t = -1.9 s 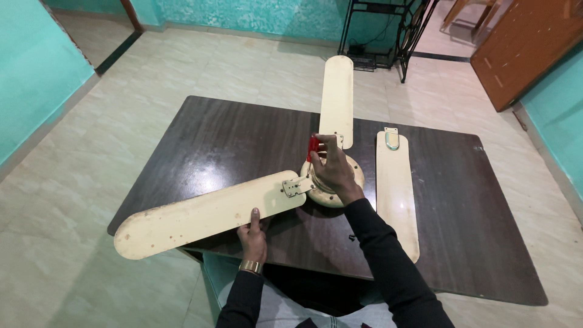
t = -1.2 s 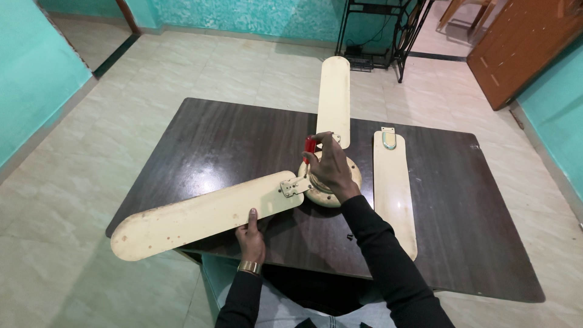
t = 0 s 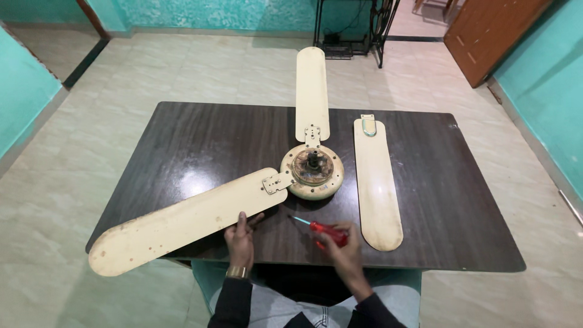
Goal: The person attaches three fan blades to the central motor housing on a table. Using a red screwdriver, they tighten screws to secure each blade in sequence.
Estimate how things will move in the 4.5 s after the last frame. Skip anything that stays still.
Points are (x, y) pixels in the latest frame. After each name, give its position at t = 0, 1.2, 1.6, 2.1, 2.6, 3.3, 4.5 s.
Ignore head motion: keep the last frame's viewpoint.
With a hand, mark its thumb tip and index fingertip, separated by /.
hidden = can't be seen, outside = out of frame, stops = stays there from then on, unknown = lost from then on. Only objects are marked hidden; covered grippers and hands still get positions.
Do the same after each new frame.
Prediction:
single cream fan blade: (376, 182) (374, 178) (385, 170) (387, 180) (317, 205) (320, 204) (340, 212)
left hand: (241, 214)/(249, 213) (304, 225)/(299, 219) (303, 225)/(299, 219) (302, 225)/(298, 216) (243, 185)/(263, 169) (249, 213)/(260, 198) (251, 214)/(261, 203)
right hand: (323, 234)/(333, 228) (360, 223)/(394, 203) (397, 209)/(399, 204) (402, 222)/(398, 212) (401, 211)/(395, 203) (391, 219)/(390, 206) (413, 213)/(408, 207)

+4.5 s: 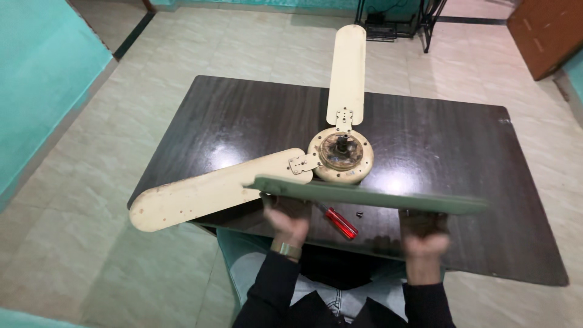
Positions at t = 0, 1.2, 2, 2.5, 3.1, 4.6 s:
single cream fan blade: (366, 196) (332, 209) (421, 210) (462, 261) (455, 238) (450, 200)
fan motor with two attached blades: (341, 155) (341, 155) (341, 155) (341, 155) (346, 153) (344, 130)
left hand: (276, 187)/(287, 178) (273, 180)/(276, 177) (355, 176)/(362, 171) (390, 205)/(395, 200) (342, 189)/(326, 162) (344, 158)/(336, 133)
right hand: (445, 209)/(440, 202) (428, 199)/(428, 202) (429, 232)/(422, 218) (434, 244)/(428, 231) (423, 226)/(425, 216) (421, 193)/(422, 186)

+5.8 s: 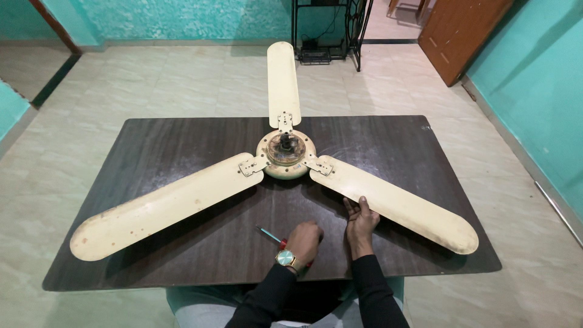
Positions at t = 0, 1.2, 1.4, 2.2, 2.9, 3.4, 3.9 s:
left hand: (313, 238)/(318, 240) (299, 160)/(305, 154) (300, 159)/(305, 154) (307, 157)/(306, 155) (305, 157)/(306, 145) stops

